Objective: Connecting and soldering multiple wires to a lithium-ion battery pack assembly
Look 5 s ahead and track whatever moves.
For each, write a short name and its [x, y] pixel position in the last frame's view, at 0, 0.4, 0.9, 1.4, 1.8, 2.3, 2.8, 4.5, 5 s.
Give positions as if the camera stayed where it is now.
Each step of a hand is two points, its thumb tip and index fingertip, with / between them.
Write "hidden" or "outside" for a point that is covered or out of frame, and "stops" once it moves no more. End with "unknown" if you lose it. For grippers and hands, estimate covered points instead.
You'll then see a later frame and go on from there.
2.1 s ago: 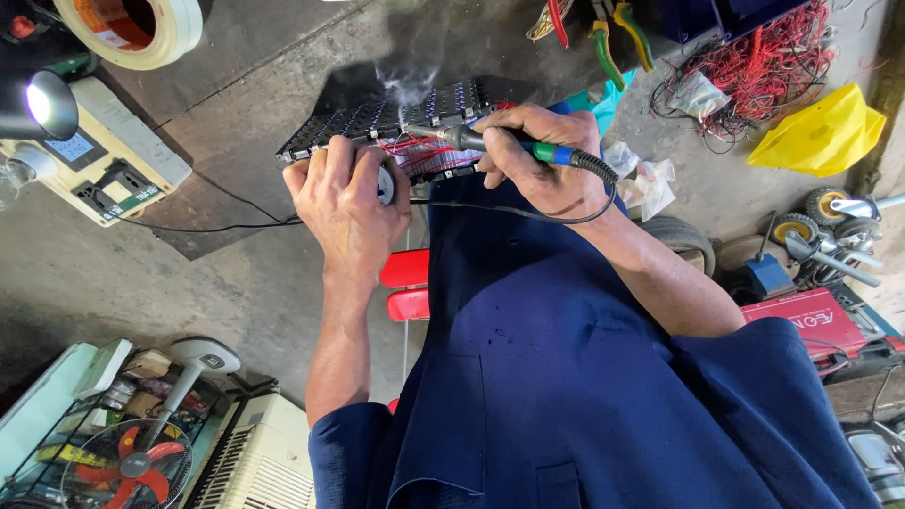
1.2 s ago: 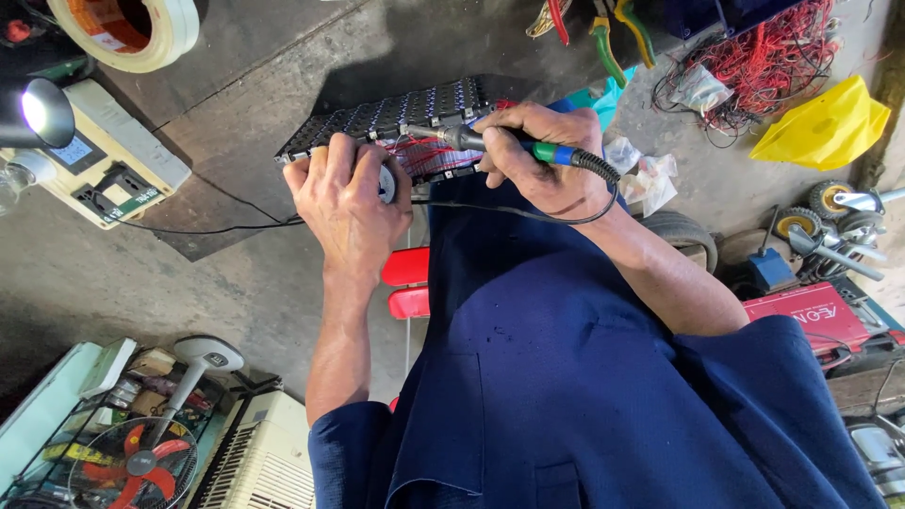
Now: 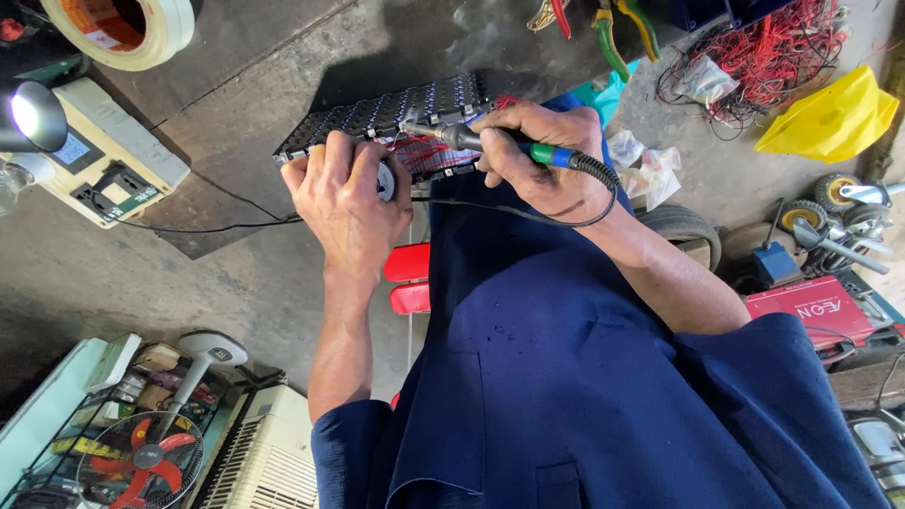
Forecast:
soldering iron with green and blue handle: [503, 144] [508, 144] [510, 146] [510, 146] [513, 146] [564, 137] [540, 174] hidden outside
blue solder wire spool: [382, 180] [381, 182] [386, 179] [388, 179] [385, 184] [320, 263] [377, 250] [228, 209] [214, 145]
left hand: [385, 159]/[380, 162] [385, 155]/[382, 162] [387, 156]/[384, 161] [388, 155]/[385, 158] [393, 163]/[383, 165] [320, 243]/[319, 248] [382, 244]/[337, 217] [227, 204]/[201, 203] [234, 164]/[173, 150]
right hand: [491, 130]/[478, 130] [494, 130]/[480, 130] [497, 129]/[485, 124] [491, 133]/[482, 127] [494, 138]/[484, 126] [529, 151]/[521, 142] [485, 226]/[483, 206] unknown

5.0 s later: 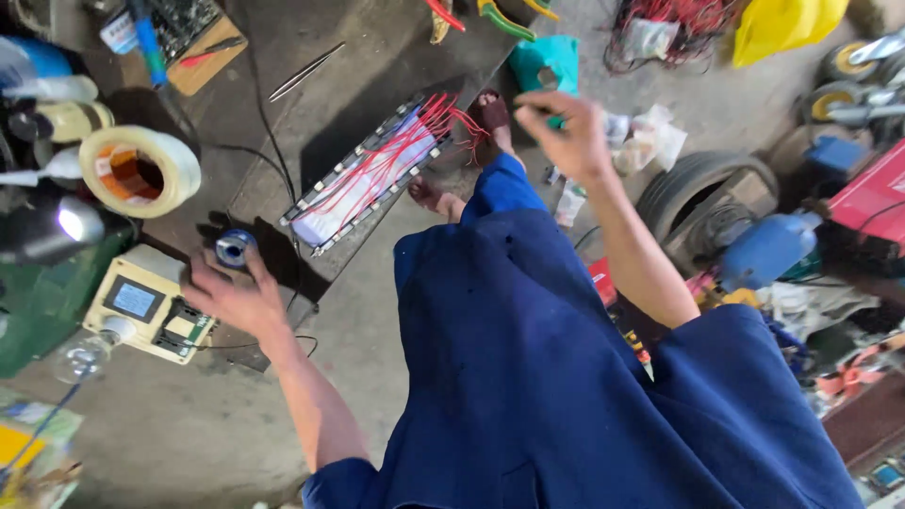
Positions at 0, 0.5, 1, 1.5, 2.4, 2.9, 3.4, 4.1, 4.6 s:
thin red wire lead: hidden [470, 93] [500, 122] [492, 126] [524, 138] [498, 175] [431, 142] [426, 149] [431, 140]
left hand: [245, 245]/[196, 251] [423, 251]/[414, 247] [451, 245]/[447, 237] [438, 254]/[434, 246] [508, 187]/[513, 182] [481, 143]/[473, 151] [396, 156]/[398, 160] [413, 176]/[413, 182] [412, 181]/[420, 192]
right hand: [519, 111]/[516, 101] [482, 99]/[484, 91] [435, 111]/[435, 112] [438, 111]/[437, 111] [555, 164]/[555, 159] [507, 182]/[505, 175] [473, 123]/[472, 119] [445, 120]/[447, 107] [457, 83]/[460, 82]

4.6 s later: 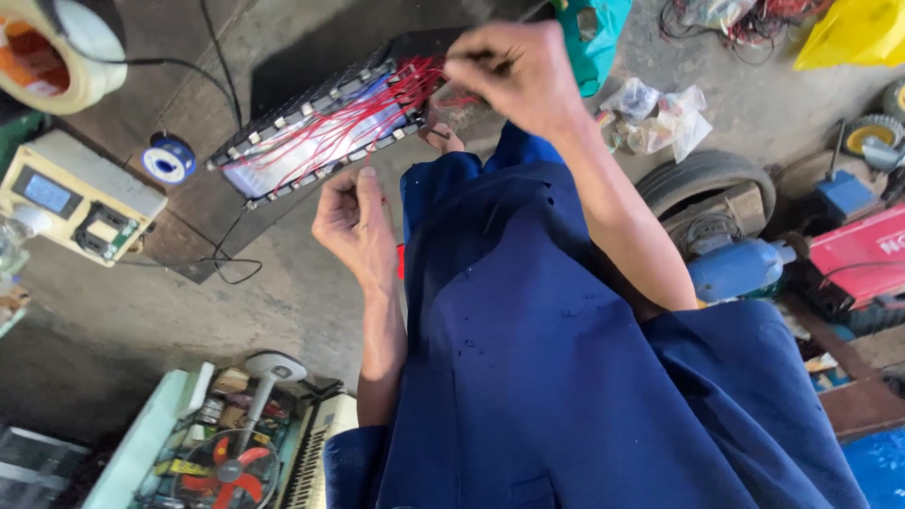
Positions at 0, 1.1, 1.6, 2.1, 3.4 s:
thin red wire lead: [396, 127] [363, 140] [379, 128] [384, 124] [381, 143]
left hand: [363, 170]/[371, 185] [380, 161]/[381, 163] [373, 153]/[377, 173] [371, 153]/[376, 170] [369, 159]/[378, 171]
right hand: [444, 62]/[449, 61] [422, 81]/[426, 69] [431, 76]/[436, 64] [427, 81]/[422, 74] [368, 135]/[370, 129]

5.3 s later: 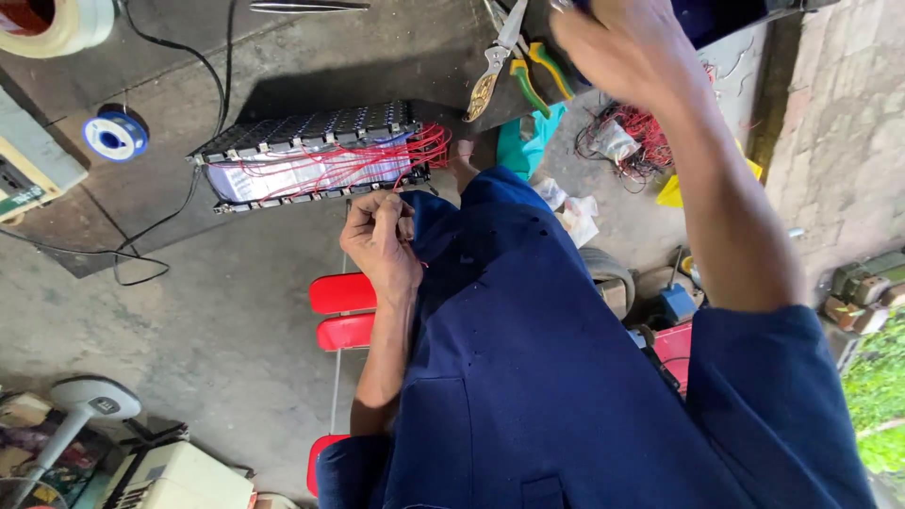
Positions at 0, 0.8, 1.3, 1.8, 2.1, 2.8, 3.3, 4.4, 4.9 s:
red-handled snips: hidden [459, 230] [464, 234] [694, 243] [677, 235] [444, 19] [456, 36] stops
grey wire stripper with red grips: hidden hidden hidden hidden hidden outside hidden [539, 175] [537, 179]
thin red wire lead: [410, 173] [414, 184] [407, 190] [451, 200] [451, 200] [450, 175] [475, 149] stops
left hand: [396, 198]/[396, 204] [410, 205]/[412, 212] [412, 213]/[414, 220] [643, 190]/[639, 193] [599, 252]/[629, 232] [468, 212]/[481, 177] [482, 179]/[486, 148] [475, 178]/[479, 176] [476, 179]/[479, 184]

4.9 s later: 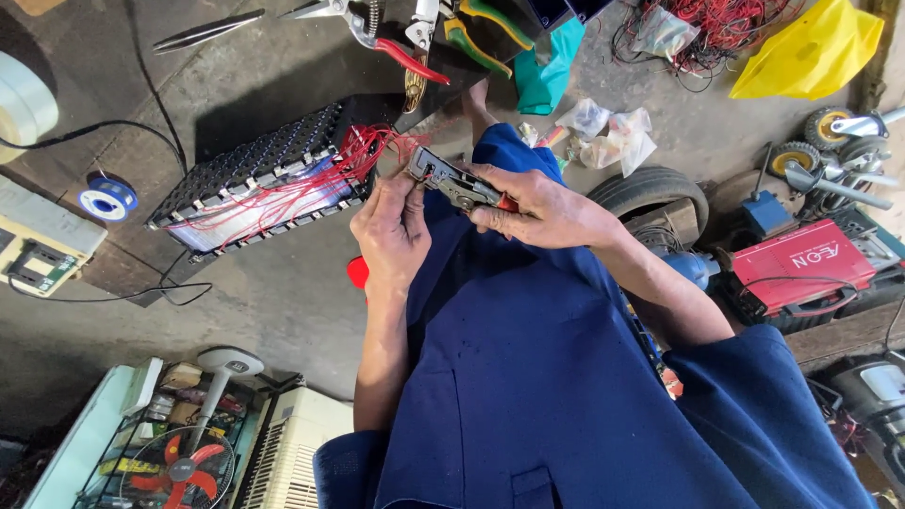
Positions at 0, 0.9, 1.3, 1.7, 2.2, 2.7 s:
grey wire stripper with red grips: [461, 185] [474, 181] [501, 138] outside outside outside
thin red wire lead: [406, 150] [406, 149] [396, 178] [386, 169] [413, 170] [428, 177]
left hand: [412, 184]/[418, 187] [428, 174]/[432, 170] [421, 197]/[422, 185] [403, 194]/[400, 176] [417, 182]/[420, 171] [433, 178]/[443, 178]
right hand: [473, 219]/[452, 165] [481, 194]/[473, 194] [502, 167]/[511, 115] [340, 10]/outside [438, 172]/[421, 160] [448, 179]/[450, 176]

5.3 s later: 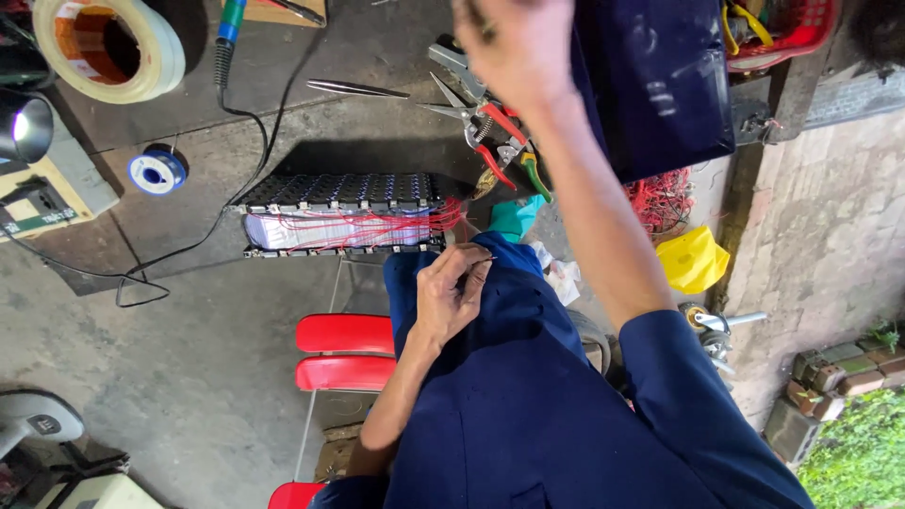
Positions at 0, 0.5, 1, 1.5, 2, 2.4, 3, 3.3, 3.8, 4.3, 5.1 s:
thin red wire lead: [470, 249] [468, 248] [472, 244] [465, 240] [477, 242] [478, 253] [479, 258] [478, 259] [453, 241] [420, 239] [397, 241]
left hand: [486, 261]/[488, 257] [481, 262]/[487, 257] [483, 259]/[491, 258] [474, 250]/[481, 248] [477, 251]/[486, 246] [482, 254]/[490, 258] [477, 256]/[485, 256] [479, 255]/[484, 257] [447, 254]/[444, 250] [415, 249]/[413, 248] [394, 259]/[386, 255]
right hand: outside/[478, 15] [416, 21]/[403, 6] unknown

